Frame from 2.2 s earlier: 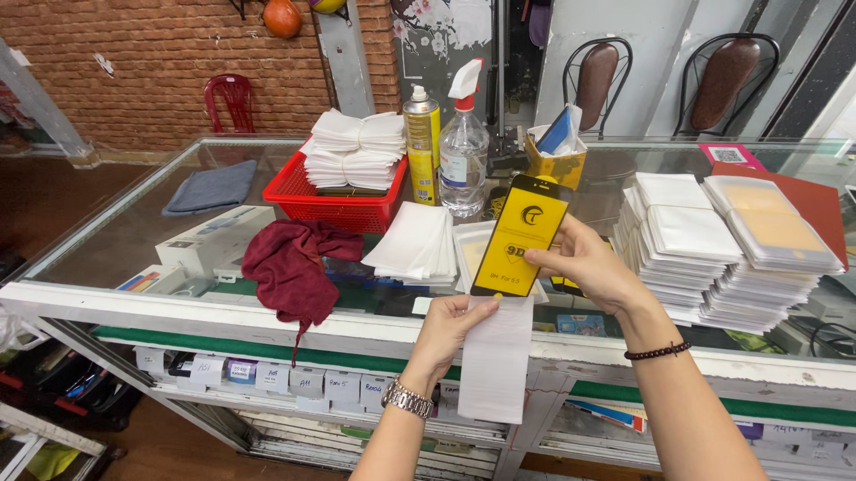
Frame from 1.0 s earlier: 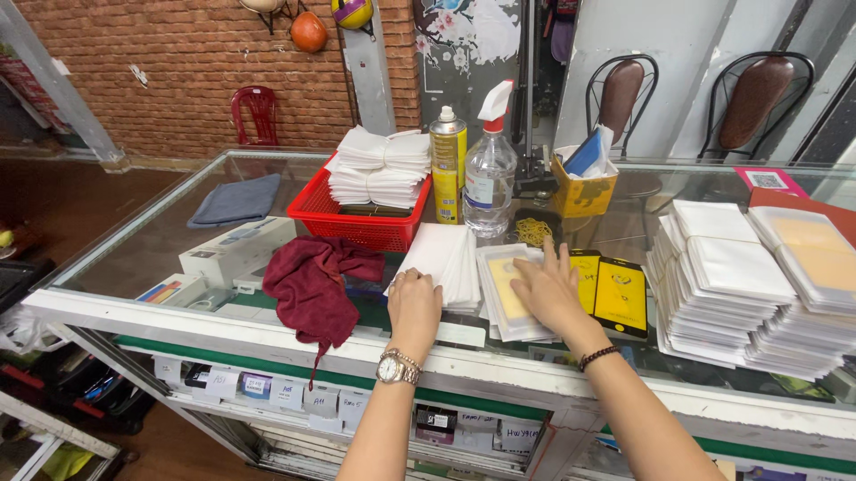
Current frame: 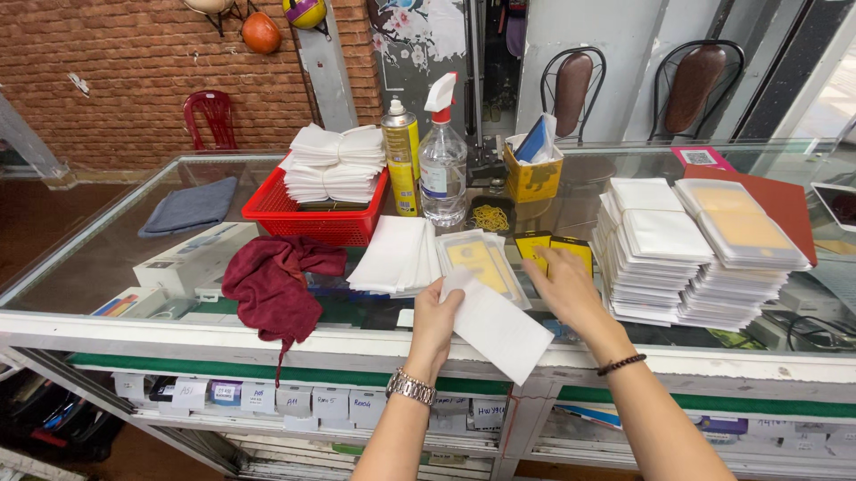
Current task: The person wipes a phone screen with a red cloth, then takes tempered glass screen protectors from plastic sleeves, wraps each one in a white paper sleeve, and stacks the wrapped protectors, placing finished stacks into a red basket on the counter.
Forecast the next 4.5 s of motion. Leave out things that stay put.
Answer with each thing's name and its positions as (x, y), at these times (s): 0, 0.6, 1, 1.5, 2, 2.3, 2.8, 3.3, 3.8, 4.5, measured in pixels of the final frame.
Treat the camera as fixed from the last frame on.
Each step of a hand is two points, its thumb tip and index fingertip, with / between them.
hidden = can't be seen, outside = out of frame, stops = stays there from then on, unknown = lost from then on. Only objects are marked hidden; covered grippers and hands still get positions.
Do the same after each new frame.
yellow-backed glass screen protector: (572, 257) (548, 283) (532, 227) (539, 246) (478, 340) (481, 261) (478, 277) (492, 264) hidden hidden
white paper sleeve: (498, 326) (482, 341) (488, 343) (486, 351) (479, 340) (482, 261) (478, 277) (492, 264) hidden hidden
stack of sleeved screen protectors: (479, 271) (479, 271) (479, 271) (479, 271) (479, 271) (479, 271) (479, 280) (503, 270) (537, 283) (495, 259)
left hand: (464, 290)/(470, 275) (484, 300)/(487, 296) (504, 315)/(502, 308) (493, 307)/(499, 308) (477, 280)/(485, 280) (446, 267)/(443, 259) (463, 300)/(434, 288) (473, 273)/(470, 266) (489, 285)/(454, 232) (483, 275)/(468, 253)
right hand: (522, 269)/(529, 262) (536, 292)/(563, 246) (540, 233)/(546, 203) (543, 250)/(545, 226) (489, 294)/(482, 268) (484, 245)/(495, 221) (482, 287)/(514, 276) (497, 280)/(514, 253) (539, 266)/(529, 239) (539, 263)/(518, 247)

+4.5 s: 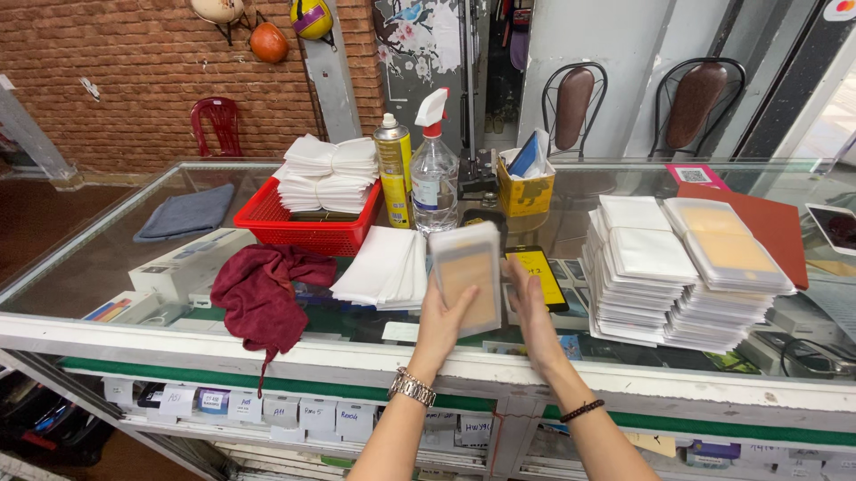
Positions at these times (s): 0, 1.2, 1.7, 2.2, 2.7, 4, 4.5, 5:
yellow-backed screen protector with handwriting: (538, 278) (538, 278) (538, 278) (538, 278) hidden (536, 258) (455, 233) (576, 235)
white paper sleeve: hidden hidden hidden hidden hidden (383, 266) (414, 259) (482, 336)
stack of sleeved screen protectors: (467, 281) (445, 277) (472, 321) (532, 365) (590, 329) (490, 316) stops
yellow rubber band: hidden (492, 234) (504, 250) (518, 269) (536, 292) (502, 308) (502, 308) hidden
left hand: (476, 290)/(462, 266) (442, 293)/(456, 287) (458, 305)/(484, 300) (522, 349)/(518, 319) (530, 293)/(529, 277) (362, 273)/(335, 272) (404, 257)/(406, 247) (480, 296)/(481, 295)
right hand: (532, 279)/(512, 261) (496, 237)/(495, 240) (553, 276)/(538, 284) (474, 320)/(470, 317) (546, 328)/(555, 293) (540, 263)/(557, 257) (485, 248)/(483, 205) (566, 262)/(565, 239)

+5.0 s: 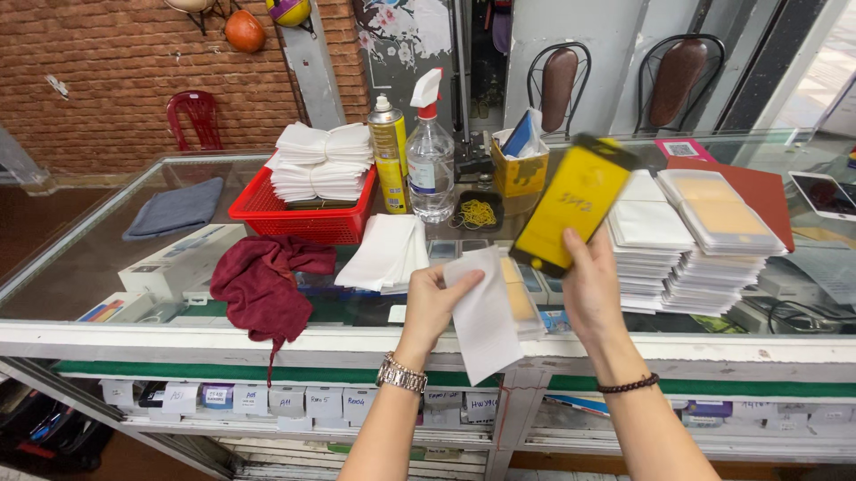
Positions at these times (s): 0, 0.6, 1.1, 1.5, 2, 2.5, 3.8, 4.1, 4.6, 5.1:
yellow-backed screen protector with handwriting: (574, 207) (552, 231) (518, 329) (578, 313) (557, 337) (564, 347) (512, 325) (500, 313) (486, 306) (463, 296)
white paper sleeve: (483, 314) (513, 346) (516, 354) (579, 313) (558, 337) (565, 347) (509, 323) (500, 313) (487, 306) (464, 296)
stack of sleeved screen protectors: (519, 297) (519, 297) (519, 297) (519, 297) (519, 297) (519, 297) (519, 297) (519, 297) (484, 305) (476, 301)
yellow rubber band: hidden hidden hidden (501, 284) (495, 282) hidden hidden hidden hidden (474, 295)
left hand: (479, 275)/(479, 274) (513, 301)/(511, 300) (516, 298)/(522, 301) (488, 275)/(485, 273) (491, 259)/(486, 259) (500, 281)/(497, 276) (504, 274)/(499, 272) (496, 283)/(494, 278) (460, 292)/(447, 265) (448, 320)/(410, 289)
right hand: (563, 236)/(561, 214) (544, 261)/(542, 243) (532, 276)/(527, 253) (582, 295)/(587, 273) (538, 318)/(520, 298) (552, 323)/(541, 312) (489, 293)/(480, 260) (485, 282)/(478, 237) (467, 280)/(454, 262) (458, 293)/(456, 266)

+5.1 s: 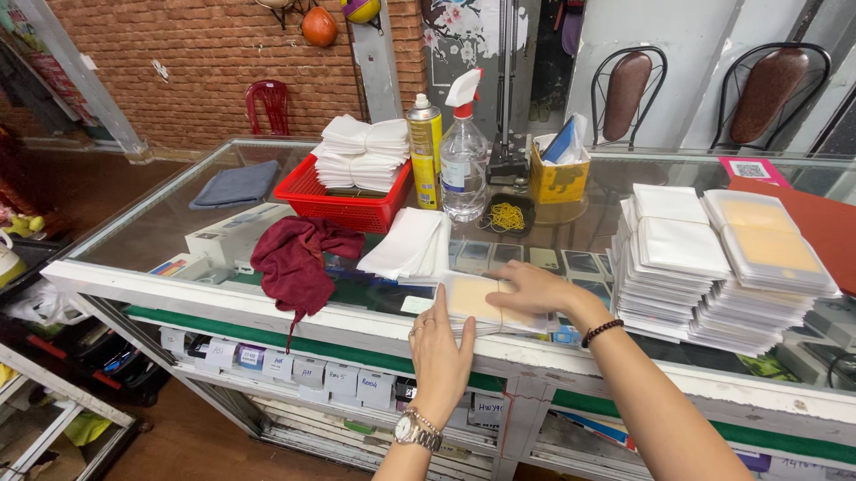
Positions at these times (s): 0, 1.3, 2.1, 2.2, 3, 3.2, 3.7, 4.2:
yellow-backed screen protector with handwriting: (490, 301) (601, 272) (587, 269) stops
white paper sleeve: (490, 301) (601, 272) (587, 269) stops
stack of sleeved screen protectors: (492, 306) (605, 277) (588, 276) stops
yellow rubber band: (500, 301) (605, 277) (587, 272) stops
left hand: (472, 323)/(439, 287) (584, 253)/(560, 245) (445, 234)/(447, 231) (440, 238)/(441, 234) (383, 195)/(365, 199) (383, 195)/(367, 198) (395, 205)/(379, 208) (375, 178)/(368, 198)
right hand: (487, 297)/(489, 270) (649, 318)/(635, 308) (491, 280)/(491, 261) (482, 273)/(489, 252) (405, 202)/(412, 204) (416, 184)/(419, 178) (408, 218)/(413, 198) (404, 218)/(400, 202)

